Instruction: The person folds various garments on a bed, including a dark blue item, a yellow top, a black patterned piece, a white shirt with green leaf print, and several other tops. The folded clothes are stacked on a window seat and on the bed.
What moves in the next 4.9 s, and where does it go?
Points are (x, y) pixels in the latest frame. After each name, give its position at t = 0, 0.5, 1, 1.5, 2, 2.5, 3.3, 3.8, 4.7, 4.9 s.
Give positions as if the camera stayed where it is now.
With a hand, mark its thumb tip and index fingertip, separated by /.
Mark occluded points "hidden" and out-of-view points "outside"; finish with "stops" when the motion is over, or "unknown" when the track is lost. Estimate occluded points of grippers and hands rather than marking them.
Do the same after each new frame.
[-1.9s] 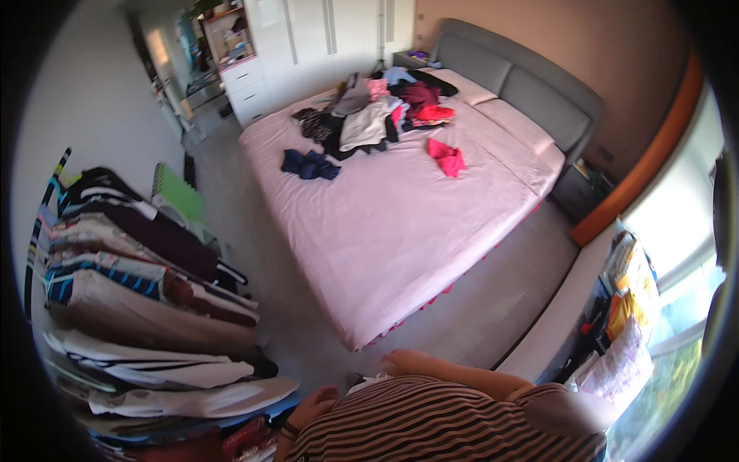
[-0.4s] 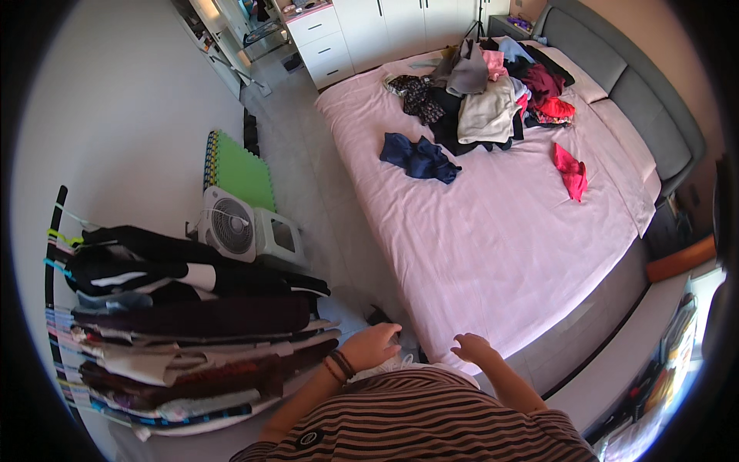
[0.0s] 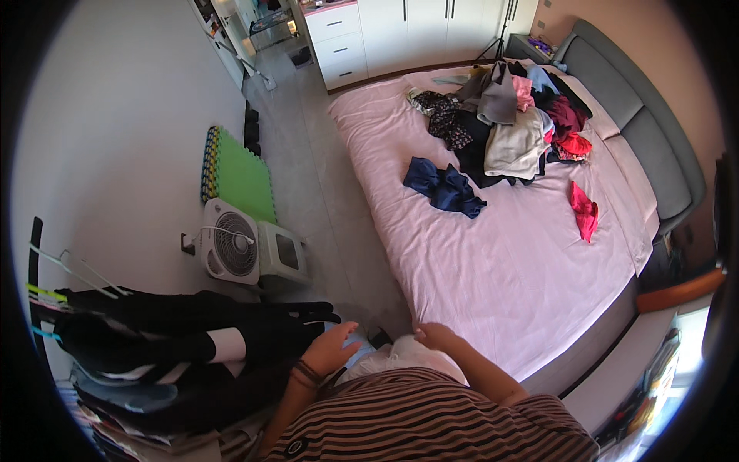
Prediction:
navy blue shorts: (443, 188) (443, 188) (445, 183) (451, 155) (436, 176) (476, 253) (525, 430) (465, 387) (521, 361) (518, 365)
left hand: (361, 345)/(356, 327) (320, 307)/(314, 299) (351, 257)/(347, 256) (377, 194)/(381, 173) (412, 171)/(422, 173) (416, 192)/(418, 195) (455, 374)/(492, 363) (464, 335)/(489, 339) (478, 346)/(505, 341) (506, 341)/(525, 343)
right hand: (416, 341)/(419, 332) (412, 239)/(416, 234) (420, 186)/(424, 178) (433, 177)/(435, 171) (461, 187)/(469, 186) (508, 277)/(512, 281) (520, 405)/(520, 405) (481, 438)/(487, 433) (475, 329)/(513, 362) (471, 353)/(511, 373)

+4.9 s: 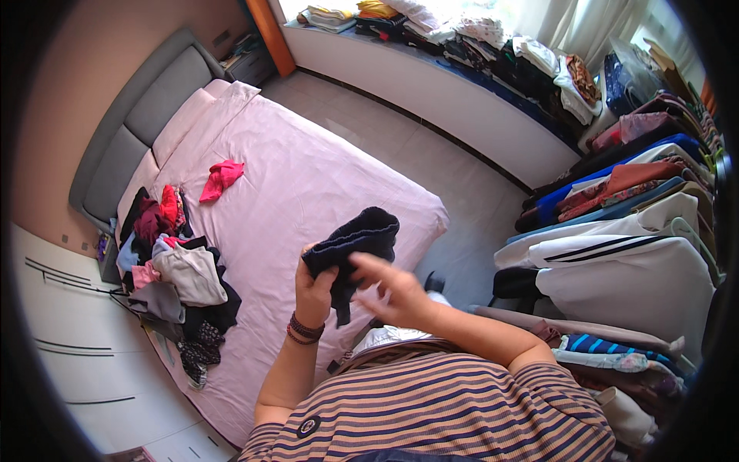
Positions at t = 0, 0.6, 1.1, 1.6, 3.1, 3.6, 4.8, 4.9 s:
navy blue shorts: (351, 248) (482, 120) (516, 122) (466, 85) (358, 15) (337, 7) (347, 11) (347, 11)
pink floral pillow: (413, 12) (413, 12) (413, 12) (413, 12) (425, 16) (451, 29) (443, 33) (443, 33)
folded yellow top: (375, 8) (375, 8) (375, 8) (375, 8) (375, 8) (375, 8) outside outside
left hand: (338, 269)/(330, 246) (442, 120)/(441, 105) (482, 127)/(476, 116) (437, 89)/(445, 93) (350, 19)/(345, 18) (331, 11)/(328, 10) (340, 14)/(335, 14) (340, 14)/(335, 14)
right hand: (364, 300)/(363, 249) (505, 116)/(504, 105) (543, 123)/(540, 117) (495, 75)/(489, 78) (451, 10)/(449, 14) (467, 18)/(474, 15) outside outside

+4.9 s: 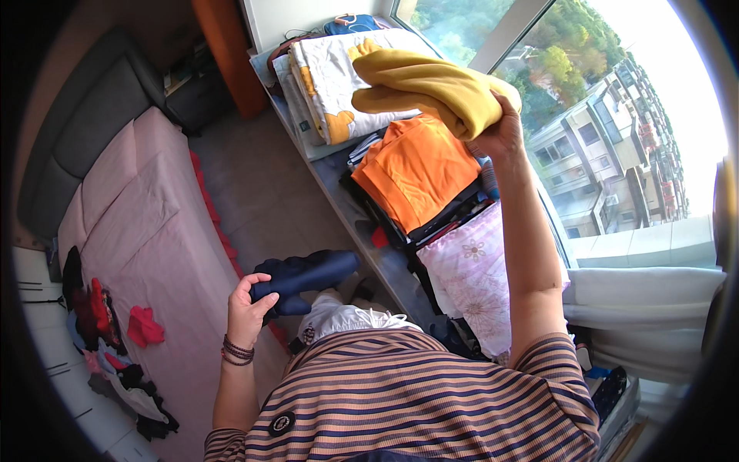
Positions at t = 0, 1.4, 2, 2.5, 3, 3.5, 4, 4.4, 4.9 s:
navy blue shorts: (300, 278) (310, 262) (331, 165) (430, 88) (421, 168) (411, 188) hidden hidden hidden
folded yellow top: (433, 90) (428, 154) (556, 279) (551, 296) (551, 283) (508, 110) (429, 168) (425, 171) (433, 171)
folded orange garment: (416, 171) (495, 161) hidden hidden (613, 294) (535, 186) (465, 121) (470, 133) (470, 133)
left hand: (277, 296)/(270, 279) (270, 267)/(265, 244) (298, 153)/(296, 134) (422, 127)/(422, 108) (406, 213)/(404, 189) (389, 208)/(389, 203) (358, 204)/(355, 189) (455, 178)/(463, 154) unknown
right hand: (493, 93)/(472, 88) (455, 161)/(445, 155) (596, 308)/(587, 293) (582, 326)/(573, 310) (587, 307)/(577, 292) (593, 149)/(579, 131) (447, 203)/(446, 202) (428, 208)/(435, 210) (401, 262)/(403, 260)

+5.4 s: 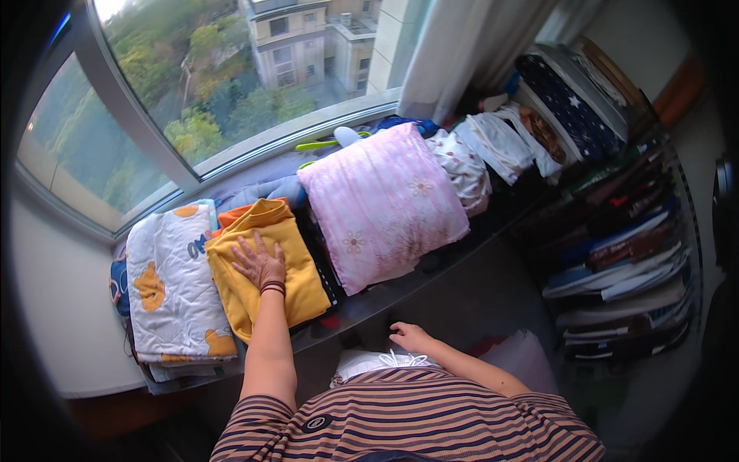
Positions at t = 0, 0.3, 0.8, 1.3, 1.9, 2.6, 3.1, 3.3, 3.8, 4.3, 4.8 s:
left hand: (276, 246)/(254, 233) (268, 245)/(249, 231) (379, 280)/(382, 260) (449, 281)/(447, 278) (557, 264)/(555, 263) (590, 361)/(586, 366) (591, 380)/(590, 381) (594, 373)/(593, 373) (590, 366)/(587, 362) (577, 411)/(573, 412) (576, 429)/(572, 427)
right hand: (391, 337)/(392, 327) (430, 345)/(432, 338) (467, 404)/(465, 404) (499, 361)/(498, 360) (503, 363)/(500, 362) (554, 357)/(551, 357) (523, 372)/(520, 373) (541, 378)/(538, 377) (544, 424)/(540, 424) (545, 425)/(541, 425) (538, 443)/(531, 444)

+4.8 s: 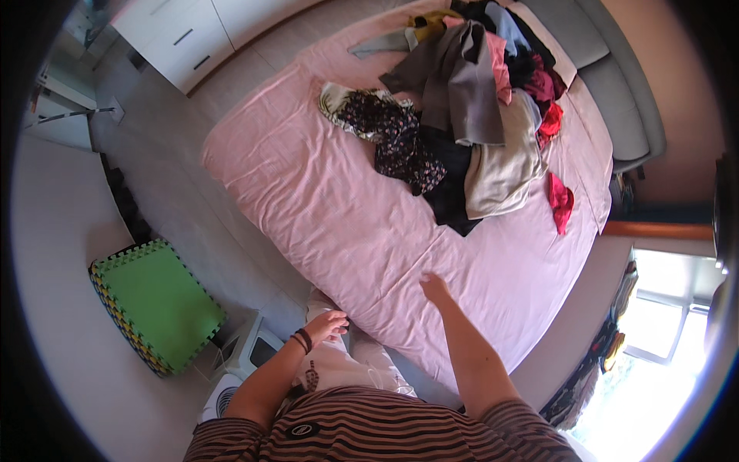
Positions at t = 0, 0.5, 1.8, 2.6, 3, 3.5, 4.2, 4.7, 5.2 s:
black floral shorts: (398, 139) (396, 136) (554, 366) (618, 400) (571, 386) (551, 420) (561, 380) (547, 343) (465, 300)
left hand: (343, 318)/(346, 316) (301, 327)/(305, 326) (581, 373)/(576, 373) (671, 304)/(664, 305) (581, 323)/(567, 324) (547, 383)/(548, 379) (586, 300)/(592, 297) (489, 308)/(501, 313) (403, 301)/(409, 301)
right hand: (419, 281)/(423, 274) (412, 185)/(418, 177) (509, 340)/(515, 333) (631, 400)/(630, 393) (580, 374)/(574, 368) (528, 407)/(554, 397) (574, 368)/(587, 362) (511, 369)/(520, 361) (435, 347)/(438, 340)

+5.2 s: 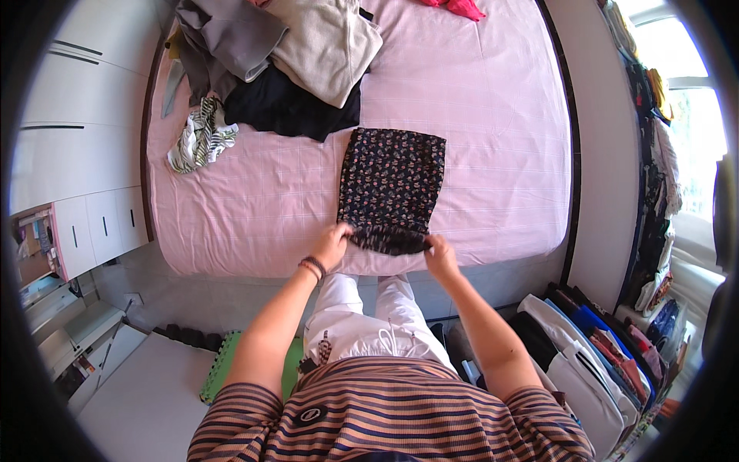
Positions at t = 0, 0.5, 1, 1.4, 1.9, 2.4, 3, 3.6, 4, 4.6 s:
black floral shorts: (391, 188) (373, 161) stops
white leaf-print shirt: (202, 139) (202, 139) (192, 135) (222, 182) (210, 244) (392, 284) outside outside hidden outside
left hand: (345, 237)/(351, 232) (316, 204)/(310, 193) (234, 164)/(228, 157) (333, 279)/(341, 260) (261, 216)/(287, 205) (295, 168)/(333, 150) (171, 240)/(253, 187) unknown
right hand: (428, 248)/(426, 238) (416, 241)/(420, 228) (410, 285)/(411, 279) (320, 211)/(314, 228) (334, 290)/(336, 256) (566, 271)/(525, 269) (643, 313)/(623, 317) (658, 281)/(655, 259) (654, 256)/(657, 246) (663, 165)/(659, 167)

